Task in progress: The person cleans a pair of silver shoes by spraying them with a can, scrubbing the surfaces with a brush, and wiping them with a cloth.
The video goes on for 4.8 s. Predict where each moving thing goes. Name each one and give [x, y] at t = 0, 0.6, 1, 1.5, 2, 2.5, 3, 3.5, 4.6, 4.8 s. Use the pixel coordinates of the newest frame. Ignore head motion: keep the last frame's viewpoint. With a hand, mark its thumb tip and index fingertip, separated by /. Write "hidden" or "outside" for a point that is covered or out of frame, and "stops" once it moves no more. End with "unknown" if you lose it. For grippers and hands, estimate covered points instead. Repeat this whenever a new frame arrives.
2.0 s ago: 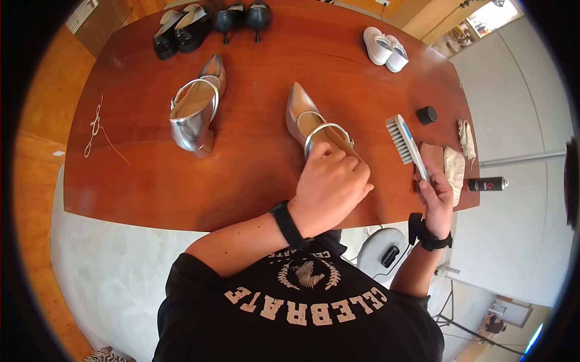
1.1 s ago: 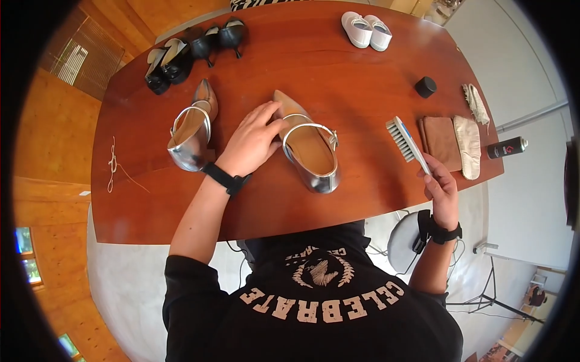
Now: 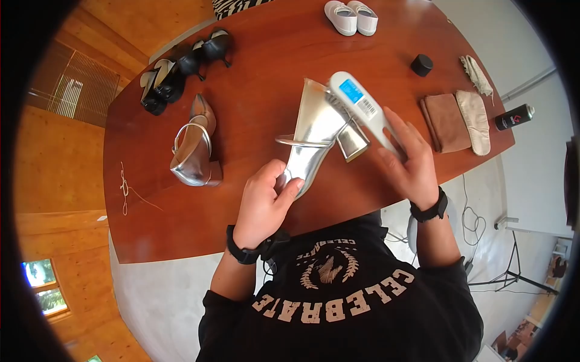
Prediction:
silver high-heeled shoe: [314, 136] [307, 129] [303, 134] [306, 136] [305, 131] [302, 127] [311, 127] [314, 132] [316, 141] [319, 142]
white scrubbing brush with blue label: [364, 109] [339, 163] [335, 172] [355, 140] [372, 111] [362, 119] [363, 117] [356, 110] [369, 122] [371, 127]
left hand: [300, 183]/[286, 182] [302, 192]/[305, 172] [305, 189]/[305, 168] [309, 197]/[300, 187] [307, 198]/[297, 187] [306, 195]/[300, 180] [304, 190]/[302, 183] [306, 189]/[306, 182] [297, 183]/[299, 174] [295, 178]/[293, 167]
right hand: [380, 152]/[385, 109] [371, 191]/[359, 151] [366, 194]/[352, 157] [385, 167]/[378, 126] [384, 155]/[387, 115] [381, 161]/[376, 129] [382, 152]/[372, 130] [378, 151]/[370, 120] [388, 162]/[378, 135] [389, 164]/[379, 141]

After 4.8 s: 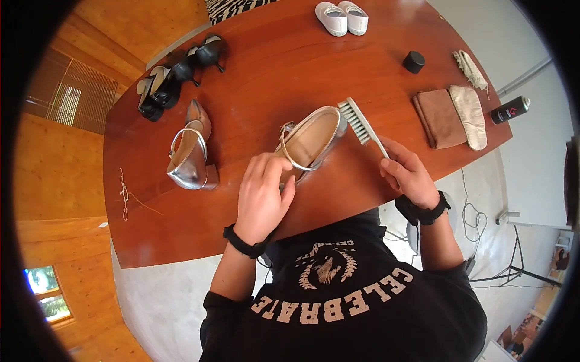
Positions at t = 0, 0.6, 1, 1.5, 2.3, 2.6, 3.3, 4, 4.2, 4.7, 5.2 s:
silver high-heeled shoe: [310, 142] [296, 157] [318, 182] [318, 187] [318, 184] [317, 181] [309, 190] [303, 197] [300, 197] [297, 195] [296, 192]
white scrubbing brush with blue label: [362, 126] [385, 141] [397, 174] [391, 177] [383, 161] [394, 173] [370, 188] [336, 157] [327, 155] [297, 135] [284, 108]
left hand: [288, 178]/[285, 168] [356, 143]/[348, 137] [367, 211]/[371, 198] [363, 223]/[369, 208] [379, 219]/[373, 204] [372, 222]/[370, 206] [341, 253]/[324, 253] [307, 266]/[298, 260] [302, 264]/[294, 259] [304, 260]/[292, 259] [302, 255]/[294, 255]
right hand: [382, 162]/[371, 139] [405, 173]/[396, 151] [421, 202]/[411, 171] [410, 204]/[402, 178] [407, 190]/[397, 163] [418, 202]/[407, 174] [389, 217]/[378, 186] [363, 185]/[344, 157] [357, 173]/[331, 149] [329, 146]/[305, 125] [318, 121]/[299, 102]

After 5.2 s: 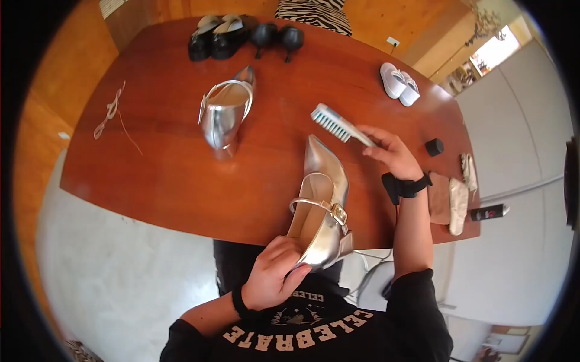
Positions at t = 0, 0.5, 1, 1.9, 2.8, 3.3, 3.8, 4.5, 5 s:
silver high-heeled shoe: [322, 204] [346, 119] [349, 113] [349, 115] [348, 126] stops
white scrubbing brush with blue label: [341, 126] [425, 108] [418, 105] [408, 107] [397, 126] [430, 133] [485, 212] [472, 209] [470, 204]
left hand: [313, 267]/[302, 265] [366, 161]/[350, 154] [372, 139]/[356, 133] [360, 152]/[363, 132] [364, 143]/[361, 123] [366, 146]/[371, 129] [357, 138]/[358, 121] [383, 135]/[381, 120] [415, 252]/[410, 238]
right hand: [366, 152]/[355, 129] [410, 130]/[408, 119] [402, 130]/[402, 119] [399, 131]/[393, 125] [394, 142]/[388, 148] [425, 143]/[415, 145] [484, 225]/[478, 225] [470, 220]/[469, 223] [459, 216]/[458, 222]

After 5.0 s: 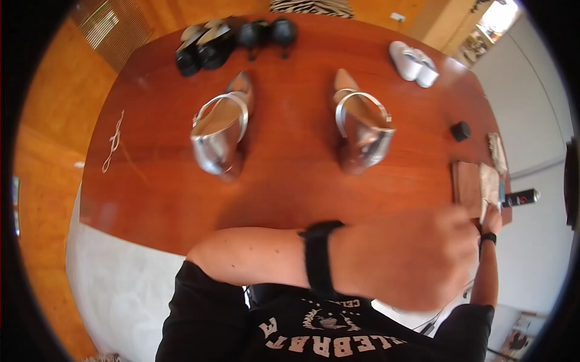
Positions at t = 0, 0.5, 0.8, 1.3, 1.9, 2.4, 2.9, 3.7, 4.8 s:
cream polishing cloth mitt: [489, 186] [489, 186] [489, 186] [489, 186] [489, 186] [489, 186] [488, 175] [329, 92] [295, 123]
left hand: [439, 287]/[434, 272] [451, 310]/[440, 305] [443, 302]/[434, 290] [443, 301]/[439, 282] [400, 182]/[409, 162] [386, 167]/[401, 134] [371, 147]/[381, 87] [251, 38]/[233, 33] [237, 143]/[220, 140]
right hand: [491, 204]/[490, 210] [493, 204]/[494, 205] [491, 206]/[491, 210] [488, 208]/[488, 211] [487, 208]/[485, 212] [491, 187]/[495, 189] [487, 187]/[487, 182] [322, 110]/[319, 97] [294, 153]/[294, 136]

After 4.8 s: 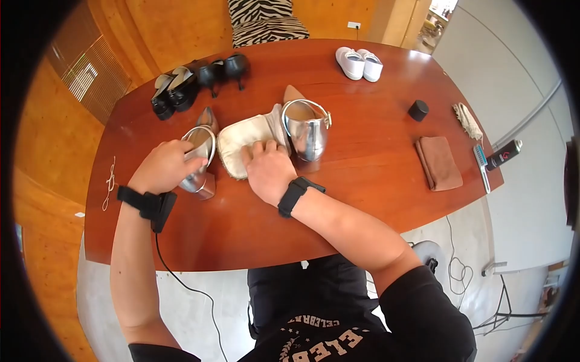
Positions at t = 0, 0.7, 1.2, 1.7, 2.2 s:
silver high-heeled shoe: [304, 123] [304, 123] [304, 123] [306, 126] [361, 114]
left hand: [203, 162]/[192, 164] [200, 157]/[192, 150] [201, 157]/[190, 154] [201, 158]/[184, 159] [200, 158]/[183, 161]
right hand: [256, 166]/[254, 152] [261, 166]/[256, 150] [302, 147]/[302, 114] [308, 146]/[318, 118] [362, 120]/[373, 107]

